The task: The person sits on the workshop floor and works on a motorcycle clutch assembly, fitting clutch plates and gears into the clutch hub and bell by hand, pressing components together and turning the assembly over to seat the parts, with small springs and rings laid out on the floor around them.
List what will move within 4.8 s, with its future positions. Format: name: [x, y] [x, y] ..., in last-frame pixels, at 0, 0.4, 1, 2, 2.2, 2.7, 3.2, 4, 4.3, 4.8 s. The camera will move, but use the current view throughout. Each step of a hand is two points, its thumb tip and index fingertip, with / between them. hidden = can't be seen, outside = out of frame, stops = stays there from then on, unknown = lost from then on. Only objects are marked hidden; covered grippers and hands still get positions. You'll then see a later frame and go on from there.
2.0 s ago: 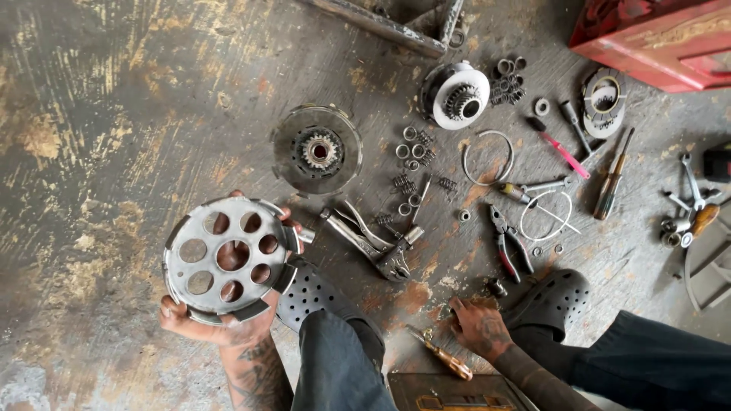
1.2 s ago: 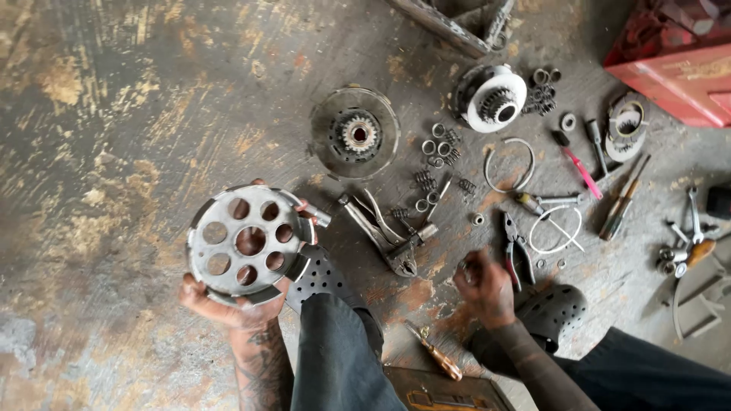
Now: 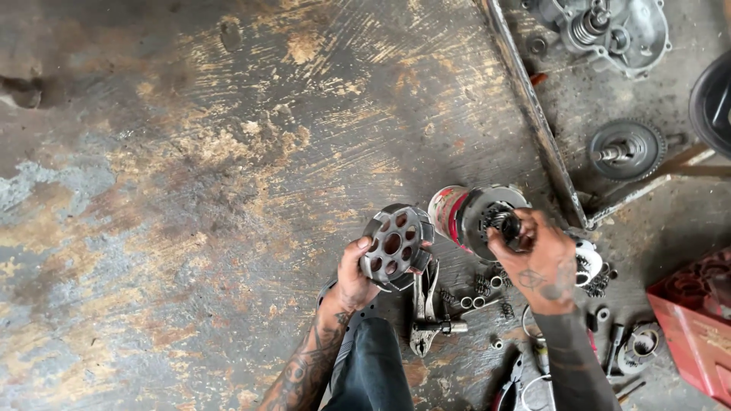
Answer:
slotted metal clutch bell with round holes: [394, 244] [396, 236] [403, 228] [404, 232] [408, 233] [448, 256] [454, 268] [466, 291] [463, 286] [425, 263]
perforated metal plate with central shaft: [477, 221] [477, 221] [477, 221] [496, 211] [504, 217] [473, 262] [478, 277] [485, 300] [478, 294] [420, 264]
clutch gear on round steel disc: [505, 225] [501, 227] [457, 298] stops
clutch plate with toothed center: [500, 223] [497, 227] [458, 295] [470, 289] stops
left hand: [366, 229]/[396, 236] [376, 220]/[396, 240] [369, 213]/[405, 213] [370, 221]/[405, 222] [373, 222]/[409, 223] [420, 277]/[441, 235] [434, 312]/[467, 216] [437, 338]/[488, 238] [439, 330]/[489, 238] [383, 284]/[423, 257]
right hand: [491, 231]/[516, 214] [498, 234]/[521, 214] [440, 307]/[461, 294] [491, 210]/[506, 205] [498, 214]/[513, 210] [473, 282]/[491, 261] [480, 298]/[495, 271] [481, 315]/[496, 289] [473, 313]/[492, 284] [544, 298]/[572, 264]

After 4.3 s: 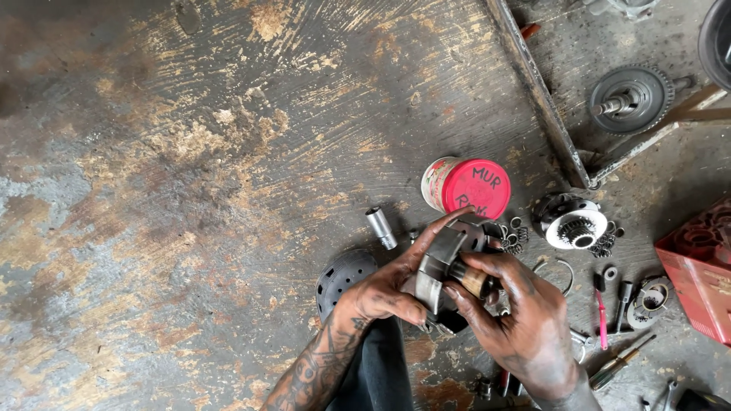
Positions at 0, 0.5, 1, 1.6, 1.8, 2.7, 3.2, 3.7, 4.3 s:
slotted metal clutch bell with round holes: [443, 272] [406, 246] [362, 234] [371, 237] [369, 236] [364, 234] stops
perforated metal plate with central shaft: [461, 274] [402, 245] [358, 235] [367, 238] [365, 238] stops
clutch gear on round steel disc: [440, 284] [440, 284] [443, 278] [451, 270] stops
clutch plate with toothed center: [443, 285] [443, 285] [439, 276] [431, 271] [429, 270] [442, 283] [439, 283] [479, 195] [480, 191]
left hand: [418, 321]/[469, 217] [362, 271]/[404, 240] [304, 250]/[339, 224] [318, 258]/[353, 230] [317, 255]/[351, 229] [321, 252]/[350, 227] [318, 255]/[348, 228] [309, 253]/[347, 226] [310, 248]/[345, 225]
right hand: [456, 295]/[475, 265] [529, 275]/[556, 238] [430, 290]/[448, 264] [409, 301]/[439, 241] [409, 301]/[438, 240] [423, 308]/[454, 245] [423, 313]/[448, 248] [454, 223]/[496, 143] [412, 301]/[456, 245]

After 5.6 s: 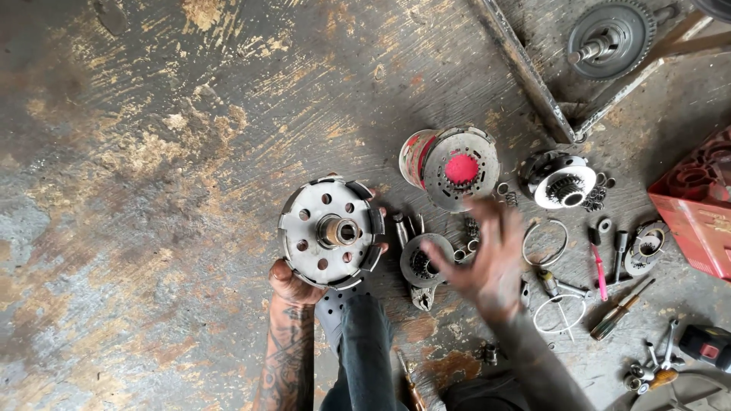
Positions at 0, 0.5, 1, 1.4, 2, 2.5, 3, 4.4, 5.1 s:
slotted metal clutch bell with round holes: [331, 232] [331, 235] [368, 242] [405, 254] [398, 256] [403, 259] [398, 261] [402, 262] [410, 265]
perforated metal plate with central shaft: [332, 231] [332, 234] [368, 241] [411, 252] [405, 251] hidden hidden hidden hidden
clutch gear on round steel disc: [426, 261] [424, 263] [464, 286] [442, 280] [495, 274] [401, 289] [388, 288] [392, 271] [407, 276]
left hand: [277, 257]/[311, 223] [276, 258]/[312, 225] [324, 270]/[354, 245] [364, 287]/[397, 219] [364, 282]/[391, 201] [368, 285]/[408, 226] [358, 284]/[411, 253] [369, 298]/[411, 216] [369, 288]/[402, 255]
right hand: [421, 243]/[463, 193] [409, 289]/[429, 230] [432, 328]/[476, 244] [422, 320]/[473, 227] [485, 337]/[531, 212] [414, 337]/[418, 247] [401, 336]/[425, 227] [437, 296]/[434, 241] [422, 302]/[443, 253]

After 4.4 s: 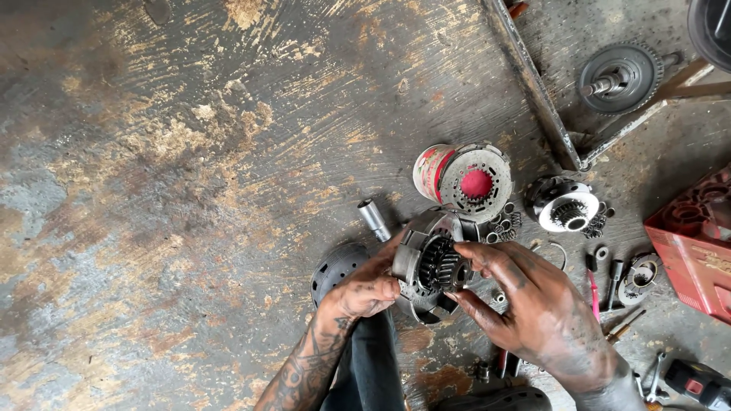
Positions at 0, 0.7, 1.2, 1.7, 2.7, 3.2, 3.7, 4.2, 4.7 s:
slotted metal clutch bell with round holes: [427, 265] [429, 270] [429, 271] [457, 276] [447, 282] [451, 290] [447, 288] [440, 282] [441, 283]
clutch gear on round steel disc: [443, 266] [446, 274] [442, 273] [484, 280] [485, 290] [471, 292] [466, 290] [457, 281] [456, 284]
left hand: [396, 296]/[436, 222] [389, 288]/[421, 259] [390, 295]/[415, 244] [452, 363]/[456, 207] [434, 357]/[464, 214] [434, 361]/[476, 223] [424, 344]/[470, 230] [391, 327]/[440, 240] [407, 331]/[453, 244]
right hand: [460, 300]/[464, 245] [447, 304]/[472, 258] [475, 308]/[449, 263] [486, 279]/[478, 266] [498, 329]/[500, 277] [480, 330]/[483, 275] [471, 326]/[479, 271] [470, 330]/[501, 249] [481, 316]/[470, 266]

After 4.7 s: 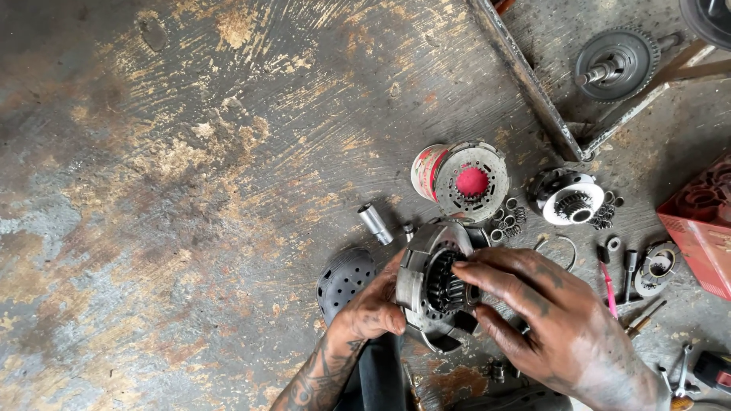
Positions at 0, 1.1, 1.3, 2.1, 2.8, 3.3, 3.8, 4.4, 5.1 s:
slotted metal clutch bell with round holes: [435, 285] [448, 283] [451, 285] [495, 286] outside outside outside outside outside
clutch gear on round steel disc: [450, 285] [479, 291] [475, 293] [504, 290] outside outside outside outside outside
left hand: [400, 335]/[447, 245] [428, 349]/[462, 218] [429, 361]/[464, 220] [480, 374]/[494, 218] unknown
right hand: [479, 317]/[462, 266] [484, 329]/[499, 272] [484, 327]/[487, 277] [502, 313]/[517, 261] outside outside outside outside outside

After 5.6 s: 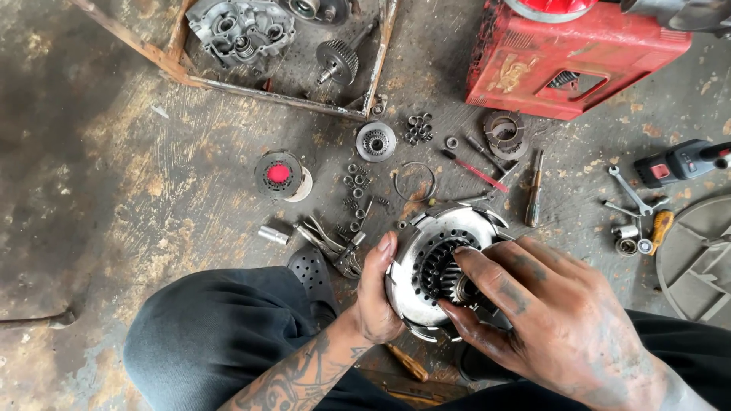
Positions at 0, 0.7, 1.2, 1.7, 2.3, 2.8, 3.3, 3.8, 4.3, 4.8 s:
slotted metal clutch bell with round holes: [448, 272] [441, 269] [447, 281] [453, 289] [443, 289] [446, 281] [439, 272] [436, 271] [433, 264] [420, 265]
clutch gear on round steel disc: [452, 272] [446, 267] [452, 280] [458, 288] [448, 290] [453, 282] [447, 272] [443, 271] [440, 264] [436, 267]
left hand: [388, 241]/[431, 244] [384, 236]/[433, 234] [399, 255]/[452, 255] [403, 252]/[456, 266] [391, 252]/[451, 272] [397, 254]/[453, 249] [392, 247]/[447, 243] [392, 243]/[445, 241] [388, 239]/[439, 230] [397, 256]/[434, 205]
right hand: [460, 307]/[463, 251] [471, 317]/[438, 272] [474, 325]/[450, 286] [482, 331]/[450, 296] [454, 327]/[461, 277] [452, 307]/[486, 268] [449, 297]/[490, 273] [450, 291]/[488, 248] [453, 286]/[466, 233] [448, 299]/[447, 245]

